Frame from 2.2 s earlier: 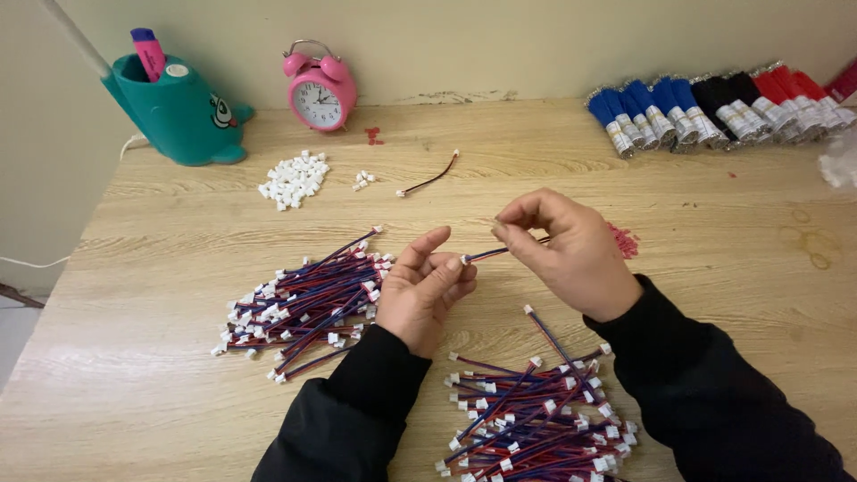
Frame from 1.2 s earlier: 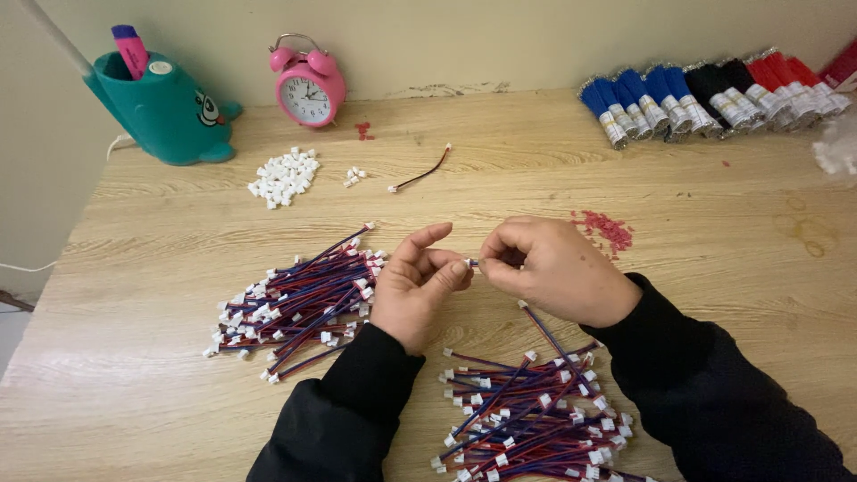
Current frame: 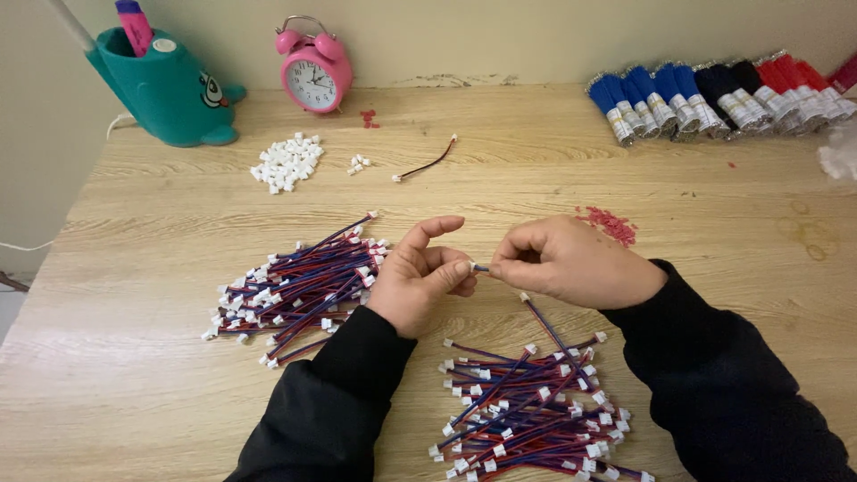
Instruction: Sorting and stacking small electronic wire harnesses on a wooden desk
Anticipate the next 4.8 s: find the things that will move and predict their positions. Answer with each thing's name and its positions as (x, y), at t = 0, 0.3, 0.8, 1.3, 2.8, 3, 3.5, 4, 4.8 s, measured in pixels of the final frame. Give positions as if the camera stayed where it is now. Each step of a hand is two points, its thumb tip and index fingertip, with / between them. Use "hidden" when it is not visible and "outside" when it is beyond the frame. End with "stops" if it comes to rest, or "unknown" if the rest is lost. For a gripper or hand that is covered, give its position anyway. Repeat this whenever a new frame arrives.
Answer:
red and blue wire harness with white connectors: (485, 269) (480, 264) (496, 260) (474, 253) (464, 253) (465, 254) (464, 253) (504, 252) (280, 251)
left hand: (467, 266)/(460, 222) (463, 259)/(453, 218) (446, 241)/(447, 225) (468, 257)/(462, 237) (452, 253)/(442, 229) (453, 255)/(443, 231) (452, 256)/(442, 230) (455, 257)/(443, 228) (245, 252)/(236, 238)
right hand: (503, 272)/(506, 281) (489, 269)/(500, 270) (501, 235)/(500, 216) (483, 254)/(485, 257) (469, 254)/(464, 249) (466, 256)/(462, 254) (464, 255)/(467, 251) (474, 259)/(471, 254) (765, 397)/(713, 349)

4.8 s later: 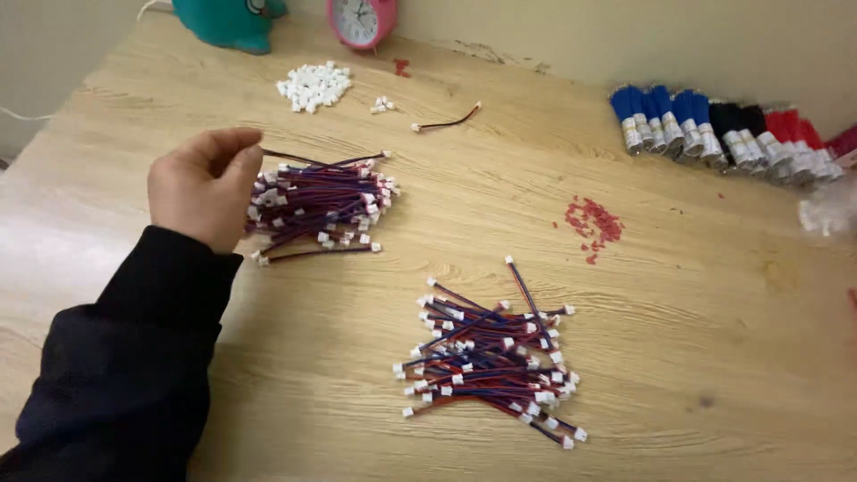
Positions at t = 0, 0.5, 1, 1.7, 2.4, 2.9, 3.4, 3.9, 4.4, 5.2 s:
red and blue wire harness with white connectors: (530, 303) (536, 302) (546, 311) (542, 289) (535, 214) (513, 199) (479, 210) (500, 213) (478, 218) (516, 219)
left hand: (260, 147)/(253, 132) (518, 274)/(535, 250) (508, 276)/(506, 264) (501, 269)/(510, 258) (497, 225)/(495, 214) (466, 209)/(468, 196) (465, 212)/(461, 185) (467, 219)/(463, 190) (461, 218)/(457, 188) (475, 216)/(474, 179)
right hand: (702, 308)/(670, 271) (739, 198)/(724, 185) (791, 334)/(760, 312) (555, 231)/(564, 227) (631, 189)/(635, 186) (521, 214)/(520, 184) (483, 201)/(481, 198) (479, 211)/(483, 205) (480, 213)/(477, 210) (491, 217)/(487, 208)

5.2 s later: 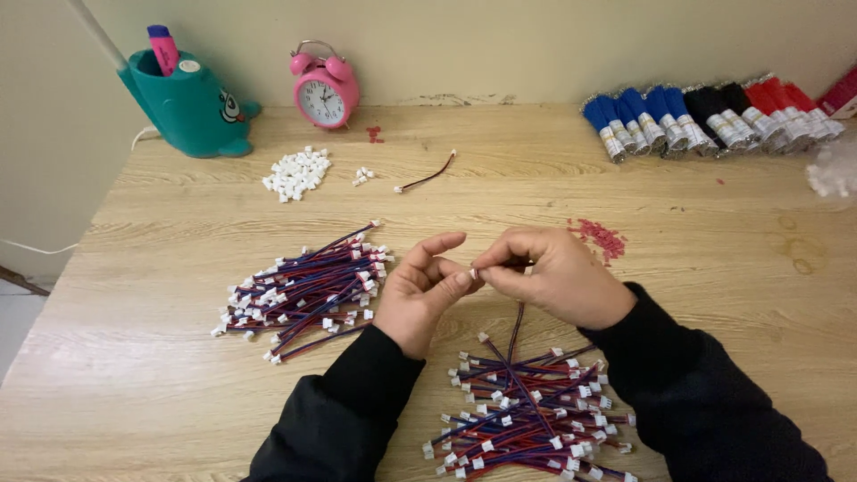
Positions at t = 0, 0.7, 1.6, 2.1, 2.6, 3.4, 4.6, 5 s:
red and blue wire harness with white connectors: (512, 265) (317, 237) (319, 246) stops
red and blue wire harness with white connectors: (525, 387) (525, 387) (530, 273) (510, 230) (492, 231) (492, 238) (509, 245) (473, 261)
left hand: (469, 274)/(461, 236) (286, 251)/(286, 234) (519, 325)/(515, 310) (476, 275)/(473, 266) (456, 270)/(455, 259) (444, 262)/(448, 253) (453, 269)/(443, 248) (452, 270)/(444, 249)
right hand: (483, 276)/(476, 269) (505, 335)/(513, 333) (531, 242)/(537, 258) (566, 214)/(563, 236) (591, 248)/(575, 232) (524, 245)/(532, 243) (471, 266)/(467, 259) (463, 264)/(465, 261)

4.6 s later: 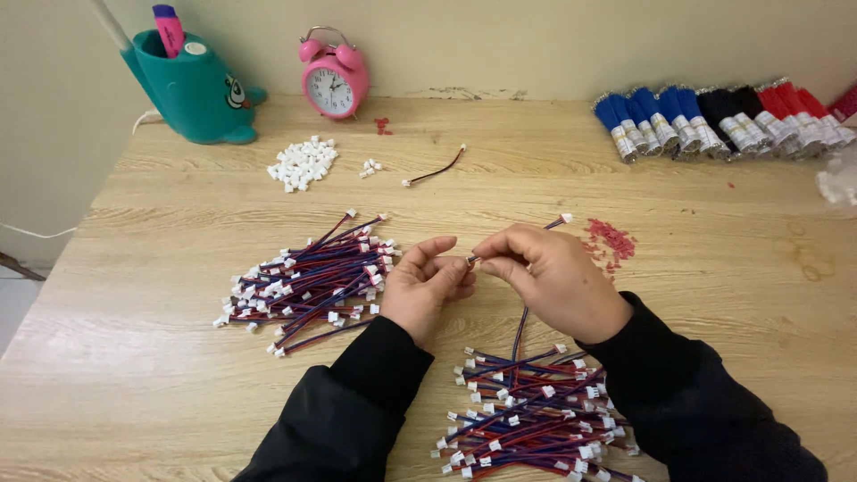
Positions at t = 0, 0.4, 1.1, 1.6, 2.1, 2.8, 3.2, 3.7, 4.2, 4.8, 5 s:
red and blue wire harness with white connectors: (520, 241) (482, 256) (479, 268) (475, 266) (507, 265) (516, 262) (511, 270) (289, 255) hidden hidden hidden
red and blue wire harness with white connectors: (517, 347) (517, 347) (517, 347) (517, 347) (517, 347) (517, 347) (517, 347) (513, 354) (522, 318) (541, 258) (517, 241)
left hand: (461, 264)/(451, 243) (460, 264)/(451, 243) (464, 267)/(455, 244) (462, 266)/(453, 242) (462, 269)/(453, 240) (468, 271)/(459, 237) (474, 275)/(469, 244) (265, 253)/(272, 244) (496, 371)/(504, 329) (495, 279)/(492, 267) (474, 263)/(473, 256)
right hand: (483, 261)/(479, 254) (475, 259)/(477, 255) (466, 274)/(471, 273) (467, 269)/(470, 267) (483, 268)/(476, 268) (490, 269)/(481, 267) (491, 281)/(483, 277) (521, 340)/(522, 333) (559, 310)/(565, 309) (574, 260)/(575, 254) (607, 247)/(607, 239)

